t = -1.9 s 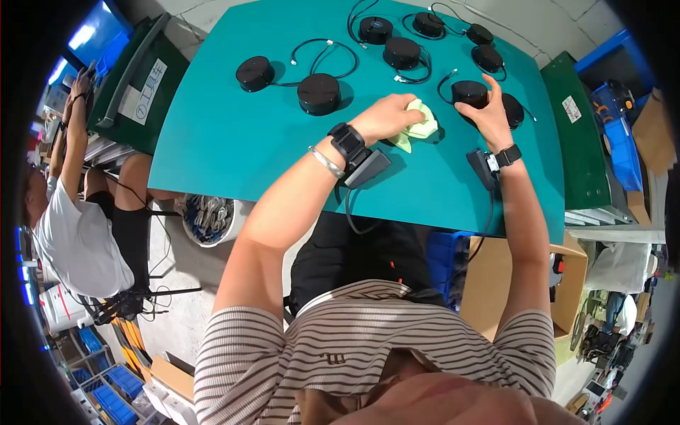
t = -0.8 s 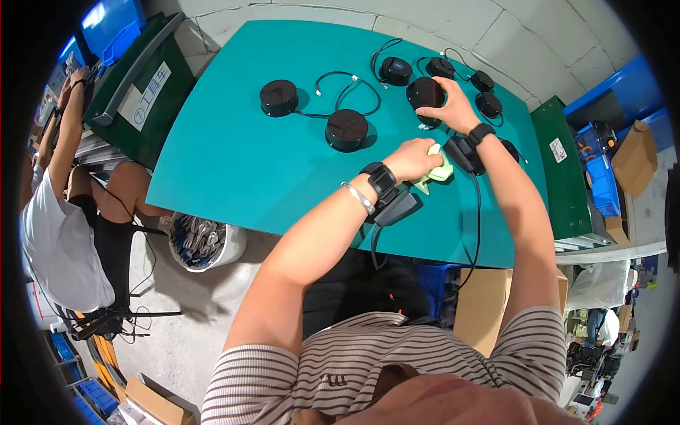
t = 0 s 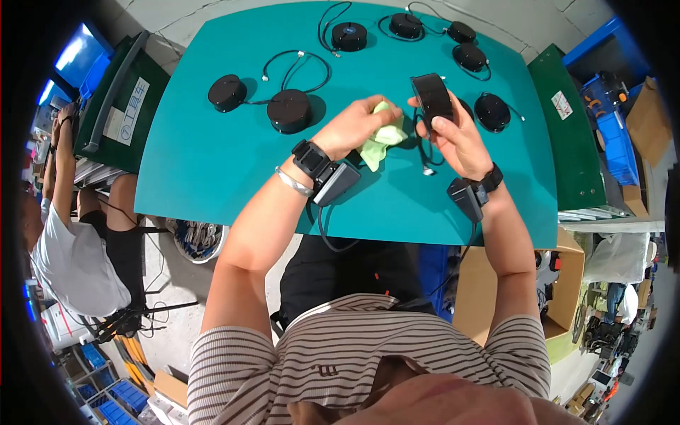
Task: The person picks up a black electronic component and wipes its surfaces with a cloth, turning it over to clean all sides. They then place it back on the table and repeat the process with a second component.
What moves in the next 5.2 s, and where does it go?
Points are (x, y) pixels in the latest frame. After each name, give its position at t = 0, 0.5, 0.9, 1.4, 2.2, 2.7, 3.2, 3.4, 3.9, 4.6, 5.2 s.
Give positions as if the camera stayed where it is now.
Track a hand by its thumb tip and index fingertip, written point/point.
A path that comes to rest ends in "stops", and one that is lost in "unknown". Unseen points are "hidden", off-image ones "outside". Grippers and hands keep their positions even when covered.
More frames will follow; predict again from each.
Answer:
light green cloth: (385, 134) (384, 116) (377, 107) (387, 119) (392, 133) (384, 116) (394, 120) (399, 121) (381, 97) (393, 114) (401, 127)
round black component with cable: (432, 99) (416, 110) (414, 96) (419, 103) (430, 110) (419, 112) (413, 114) (412, 116) (416, 113) (411, 116) (410, 113)
left hand: (397, 112)/(399, 117) (401, 128)/(410, 83) (405, 117)/(393, 81) (410, 128)/(392, 89) (395, 136)/(401, 114) (387, 114)/(396, 106) (403, 133)/(402, 116) (409, 119)/(406, 101) (388, 91)/(386, 85) (404, 112)/(397, 112) (408, 118)/(403, 109)
right hand: (433, 119)/(425, 85) (430, 112)/(410, 99) (423, 125)/(418, 92) (430, 115)/(423, 82) (409, 133)/(430, 82) (404, 136)/(419, 90) (401, 140)/(414, 99) (398, 143)/(413, 100) (405, 138)/(411, 95) (396, 142)/(410, 102) (397, 143)/(407, 106)

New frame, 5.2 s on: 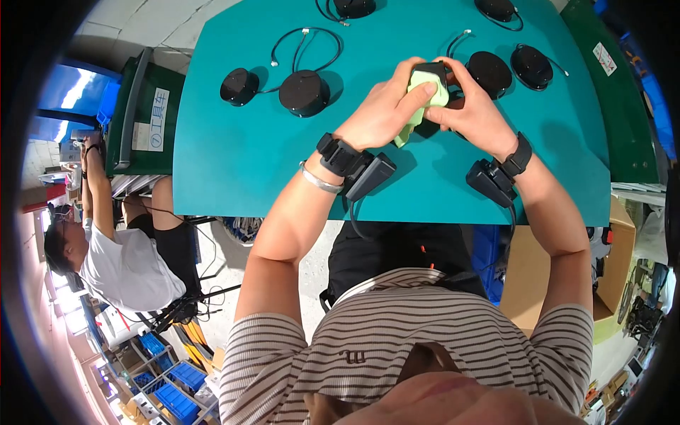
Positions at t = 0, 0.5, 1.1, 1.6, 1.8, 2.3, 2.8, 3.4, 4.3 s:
light green cloth: (426, 93) (431, 85) (424, 85) (415, 76) (412, 77) (428, 85) (421, 86) (405, 78) (434, 77)
round black component with cable: (435, 76) (441, 82) (433, 76) (429, 89) (426, 90) (435, 95) (431, 96) (427, 87) (442, 93)
left hand: (430, 84)/(426, 73) (435, 80)/(428, 64) (430, 75)/(421, 59) (412, 58)/(422, 69) (409, 57)/(424, 71) (443, 81)/(418, 66) (434, 78)/(413, 72) (416, 72)/(405, 66) (433, 73)/(424, 61)
right hand: (424, 114)/(431, 68) (425, 108)/(431, 64) (429, 102)/(435, 56) (419, 114)/(432, 52) (417, 115)/(424, 57) (421, 114)/(428, 58) (417, 121)/(422, 63) (418, 114)/(426, 66) (421, 116)/(428, 68)

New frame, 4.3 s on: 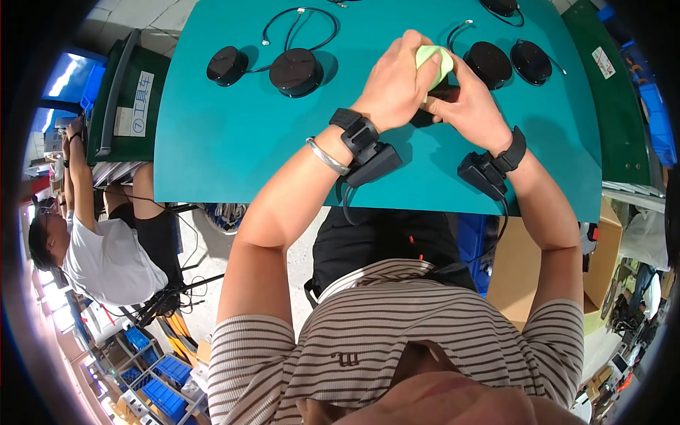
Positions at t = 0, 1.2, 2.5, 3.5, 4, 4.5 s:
light green cloth: (436, 62) (427, 82) (432, 81) (404, 76) (422, 88) (421, 75)
left hand: (436, 57)/(426, 46) (437, 79)/(423, 49) (446, 77)/(427, 50) (409, 38)/(438, 38) (440, 70)/(435, 43) (434, 71)/(416, 40)
right hand: (420, 100)/(429, 54) (421, 110)/(428, 54) (423, 106)/(432, 43) (420, 102)/(434, 30) (420, 107)/(437, 40) (427, 104)/(436, 45)

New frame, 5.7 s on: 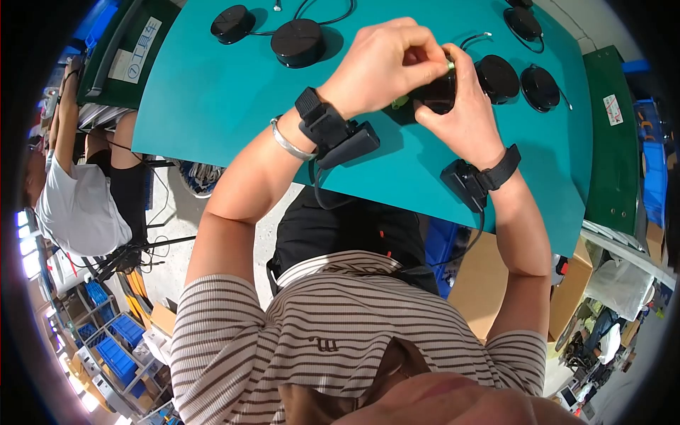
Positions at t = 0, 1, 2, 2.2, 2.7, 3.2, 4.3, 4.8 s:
light green cloth: (404, 99) (430, 85) (406, 91) (423, 92) (416, 78) (404, 83) (436, 75) (436, 84)
left hand: (442, 70)/(431, 62) (452, 76)/(448, 66) (441, 56)/(441, 49) (449, 74)/(455, 66) (437, 53)/(442, 48) (432, 47)/(432, 43) (440, 58)/(445, 53) (442, 67)/(445, 62)
right hand: (419, 105)/(447, 46) (414, 97)/(437, 43) (412, 93)/(433, 40) (412, 94)/(432, 39) (412, 95)/(431, 44) (416, 100)/(432, 44) (413, 99)/(427, 44) (409, 99)/(425, 46)

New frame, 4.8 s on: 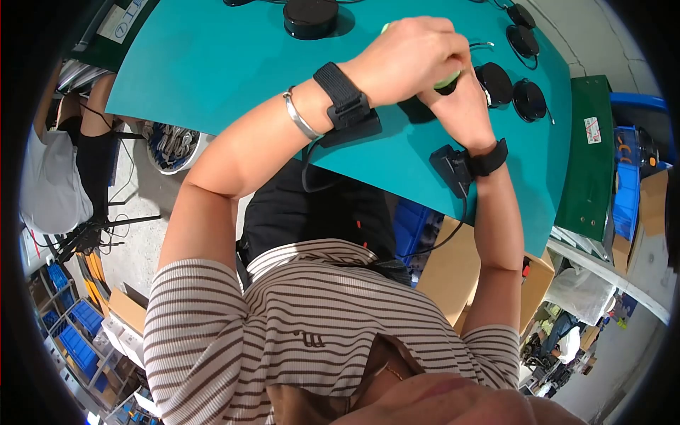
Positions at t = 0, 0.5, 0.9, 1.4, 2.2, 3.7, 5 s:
light green cloth: (446, 79) (390, 35) (451, 74) (446, 74) (439, 59) (418, 65) (429, 56)
round black component with cable: (446, 86) (449, 90) (445, 84) (447, 81) (442, 72) (442, 69) (445, 63)
left hand: (455, 64)/(458, 60) (458, 70)/(461, 66) (455, 62)/(459, 60) (446, 62)/(442, 57) (451, 42)/(439, 37) (440, 46)/(432, 42) (434, 43)/(432, 41)

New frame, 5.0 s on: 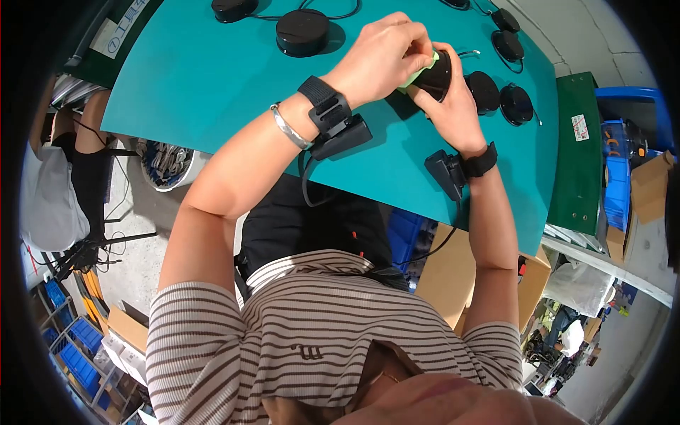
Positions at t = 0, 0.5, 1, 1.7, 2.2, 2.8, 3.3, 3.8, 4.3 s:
light green cloth: (419, 70) (422, 83) (425, 82) (425, 91) (430, 88) (405, 73) (436, 87) (399, 75) (405, 80)
round black component with cable: (433, 75) (440, 76) (442, 78) (442, 81) (441, 86) (435, 84) (438, 94) (438, 86) (437, 88)
left hand: (423, 57)/(421, 55) (434, 71)/(425, 65) (435, 72)/(425, 65) (433, 72)/(429, 66) (440, 73)/(439, 68) (430, 59)/(427, 54) (439, 74)/(439, 70) (423, 51)/(420, 57) (428, 54)/(425, 57)
right hand: (410, 91)/(435, 47) (414, 91)/(438, 46) (414, 94)/(436, 50) (413, 97)/(436, 48) (413, 96)/(434, 46) (412, 102)/(435, 51) (412, 100)/(430, 54) (413, 107)/(437, 52) (411, 108)/(437, 52)

